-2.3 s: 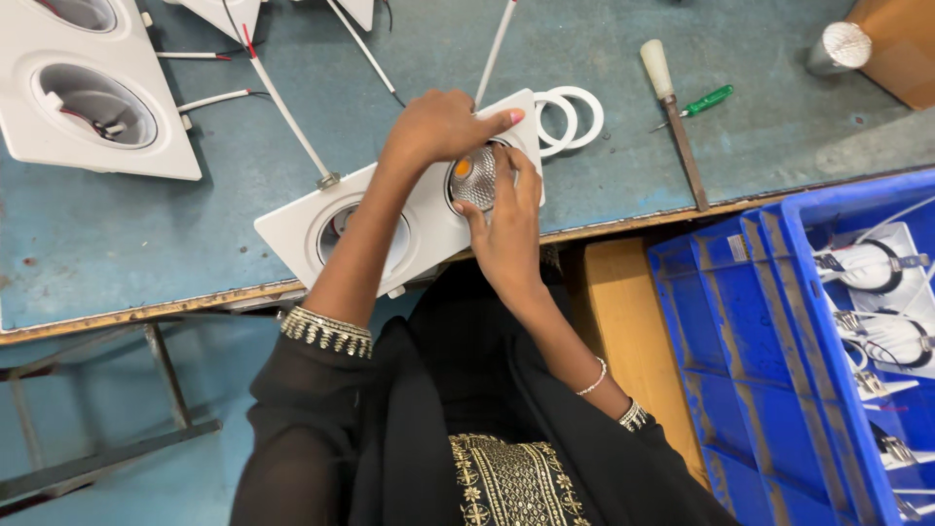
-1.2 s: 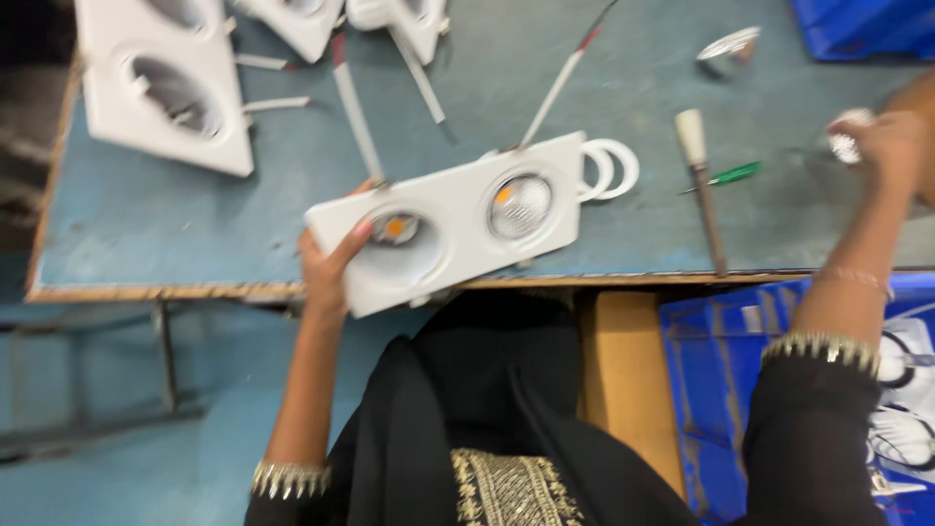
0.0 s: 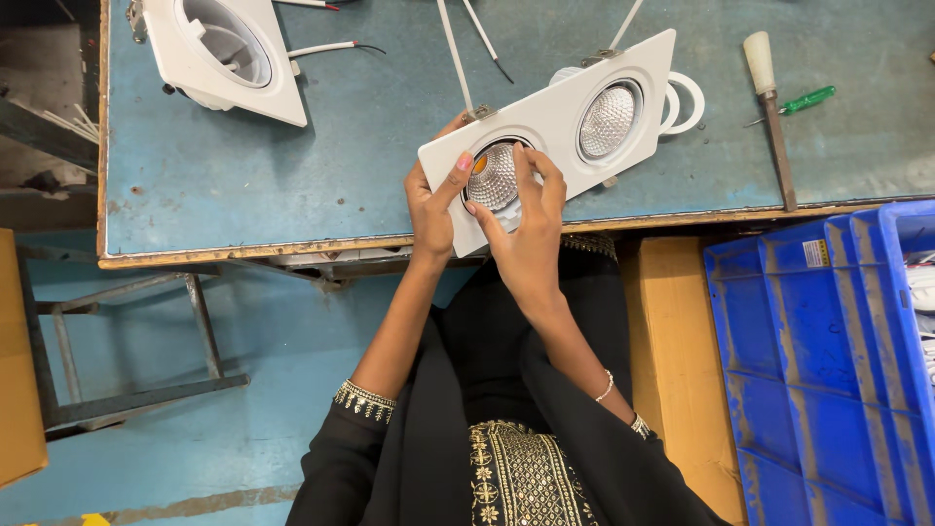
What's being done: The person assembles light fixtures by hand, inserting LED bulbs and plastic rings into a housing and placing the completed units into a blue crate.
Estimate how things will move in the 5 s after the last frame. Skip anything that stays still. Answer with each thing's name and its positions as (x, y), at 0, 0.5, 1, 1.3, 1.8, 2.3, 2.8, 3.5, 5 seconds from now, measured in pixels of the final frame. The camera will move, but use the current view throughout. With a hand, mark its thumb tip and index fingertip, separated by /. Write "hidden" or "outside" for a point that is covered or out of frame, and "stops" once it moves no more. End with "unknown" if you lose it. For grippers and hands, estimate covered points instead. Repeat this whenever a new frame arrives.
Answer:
white twin-socket light housing: (549, 143) (548, 143) (550, 142) (554, 146) (555, 144) (551, 148) (556, 148) (559, 142) outside
white twin-socket light housing: (222, 47) (222, 47) (222, 47) (222, 47) (222, 47) (222, 47) (222, 47) (222, 47) (235, 12)
silver faceted reflector cup: (495, 177) (490, 178) (494, 173) (499, 173) (502, 164) (498, 161) (511, 161) (529, 150) hidden
left hand: (469, 155)/(466, 120) (468, 156)/(463, 119) (471, 159)/(465, 122) (455, 154)/(471, 123) (430, 97)/(471, 100) (482, 101)/(487, 128) (485, 108)/(490, 131) (484, 105)/(497, 122) (207, 21)/outside
right hand: (471, 208)/(517, 148) (490, 218)/(496, 153) (495, 218)/(503, 150) (497, 220)/(495, 154) (481, 210)/(498, 158) (486, 215)/(509, 147) (491, 212)/(523, 145) (496, 203)/(535, 140) outside

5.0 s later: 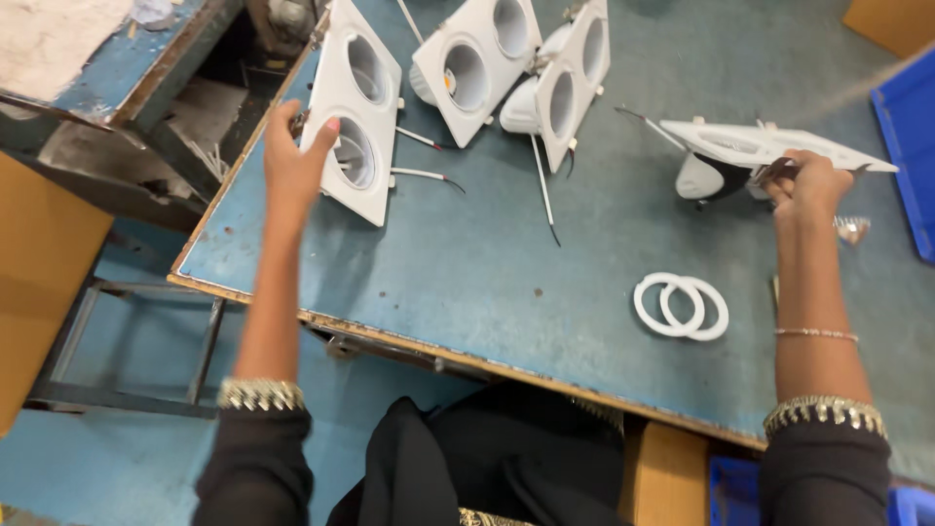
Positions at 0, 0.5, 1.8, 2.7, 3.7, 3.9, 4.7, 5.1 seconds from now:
white twin-socket light housing: (767, 155) (766, 109) hidden (753, 117) stops
white twin-socket light housing: (355, 114) (341, 126) (499, 234) (505, 240) stops
left hand: (338, 122)/(286, 92) (337, 111)/(330, 110) (505, 210)/(502, 212) (508, 214)/(507, 211) stops
right hand: (794, 152)/(804, 149) (761, 85)/(766, 79) (525, 268)/(559, 242) (527, 272)/(551, 233) (538, 273)/(550, 236) (525, 278)/(542, 242) (391, 305)/(435, 250) (392, 298)/(432, 237)

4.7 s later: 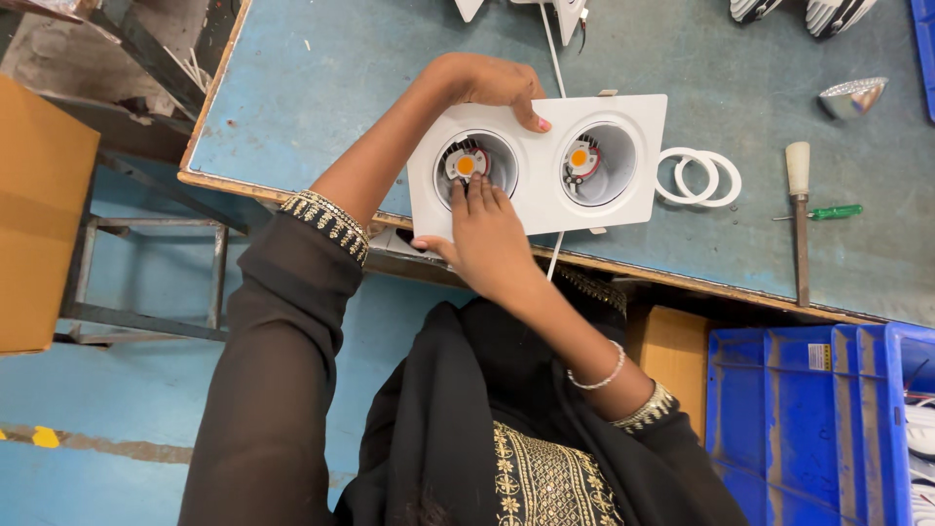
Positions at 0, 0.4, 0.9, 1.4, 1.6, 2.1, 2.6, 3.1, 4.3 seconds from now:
white twin-socket light housing: (535, 167) (536, 163) (520, 165) (523, 152) (520, 148) (530, 155) (538, 169) stops
silver faceted reflector cup: (852, 98) (852, 98) (852, 98) (852, 98) (852, 98) (871, 122) (683, 128) (656, 137) (651, 140)
left hand: (542, 133)/(541, 131) (541, 128)/(537, 131) (528, 126)/(522, 111) (529, 108)/(520, 94) (528, 103)/(517, 96) (532, 112)/(525, 99) (541, 130)/(539, 120) stops
right hand: (418, 242)/(460, 179) (419, 234)/(459, 164) (436, 228)/(451, 174) (804, 79)/(856, 45) (815, 116)/(877, 83) (838, 130)/(895, 111) (638, 179)/(668, 101) (588, 186)/(634, 107) (594, 187)/(606, 132)

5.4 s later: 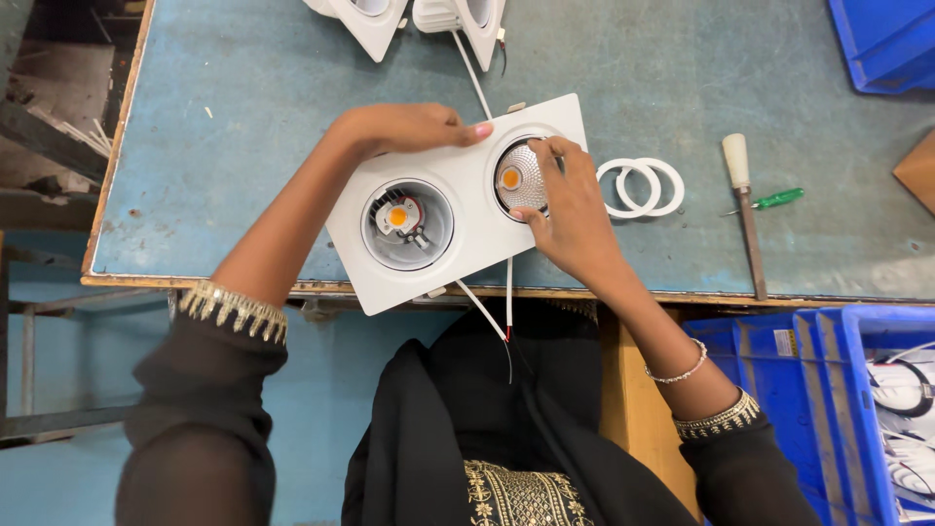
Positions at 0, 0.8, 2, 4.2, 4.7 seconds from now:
silver faceted reflector cup: (524, 178) (554, 179) (569, 193) (573, 164) (585, 171)
blue plastic parts crate: (887, 44) (887, 44) (887, 44) hidden outside
left hand: (489, 138)/(464, 148) (554, 140)/(540, 175) (555, 144)/(533, 171) (530, 125)/(473, 142) (528, 126)/(469, 146)
right hand: (514, 216)/(533, 145) (526, 220)/(554, 153) (527, 218)/(550, 156) unknown

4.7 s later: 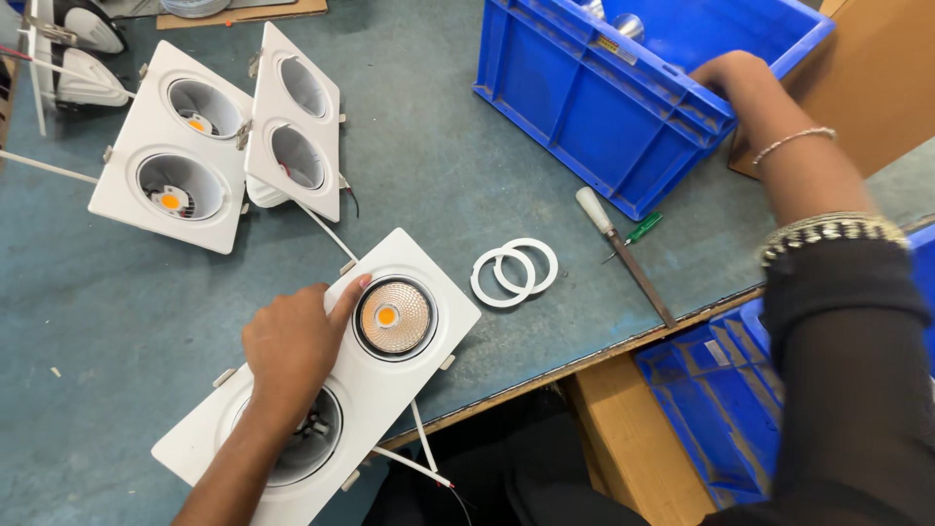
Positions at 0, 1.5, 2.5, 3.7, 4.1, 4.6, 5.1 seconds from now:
white twin-socket light housing: (336, 377) (359, 338) (332, 314) (340, 323) (340, 322) (345, 323) (345, 328)
silver faceted reflector cup: (394, 316) (386, 291) (374, 269) (391, 286) stops
blue plastic parts crate: (636, 95) (577, 297) stops
left hand: (364, 281)/(324, 309) (376, 266)/(343, 271) (269, 331)/(279, 336) (272, 324)/(288, 328) (274, 326)/(289, 329) (277, 327)/(291, 331) (284, 346)/(291, 341)

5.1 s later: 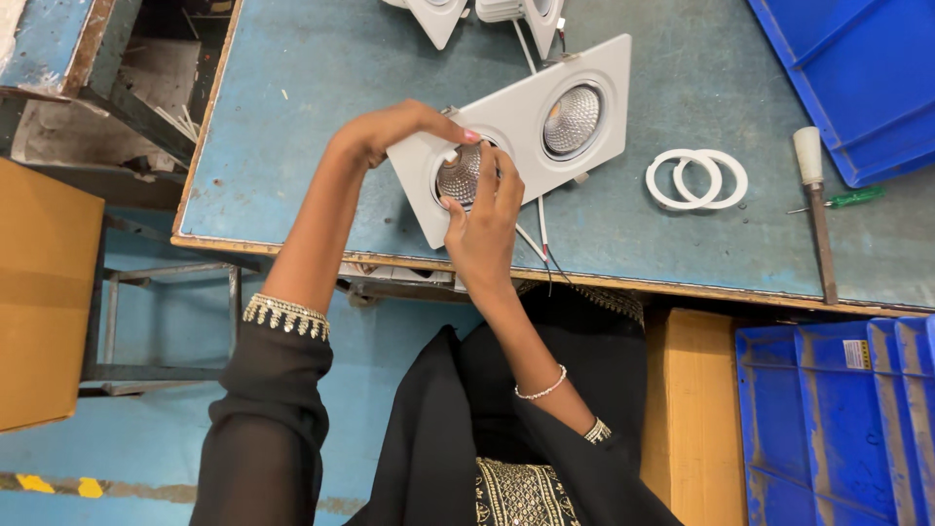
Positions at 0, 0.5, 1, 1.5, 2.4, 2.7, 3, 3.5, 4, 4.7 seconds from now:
white twin-socket light housing: (517, 143) (519, 141) (523, 137) (524, 136) (513, 154) (514, 150) (518, 146) (518, 146) (516, 143) (592, 157)
silver faceted reflector cup: (571, 120) (574, 121) (575, 112) (578, 112) (562, 127) (559, 124) (561, 122) (565, 122) (570, 108) (616, 104)
silver faceted reflector cup: (463, 175) (465, 174) (471, 174) (472, 172) (467, 188) (465, 184) (466, 181) (469, 181) (474, 172) (575, 208)
left hand: (468, 137)/(464, 142) (471, 141)/(471, 144) (468, 138)/(470, 141) (471, 141)/(466, 147) (465, 152)/(468, 153) (466, 151)/(469, 154) (467, 149)/(468, 154) (468, 148)/(470, 152) (454, 123)/(464, 141) (543, 179)/(553, 192)
right hand: (446, 202)/(484, 143) (446, 197)/(490, 147) (456, 202)/(486, 141) (457, 203)/(501, 148) (462, 212)/(470, 158) (457, 208)/(472, 154) (456, 205)/(480, 150) (457, 207)/(494, 159) (487, 253)/(490, 224) (575, 247)/(579, 222)

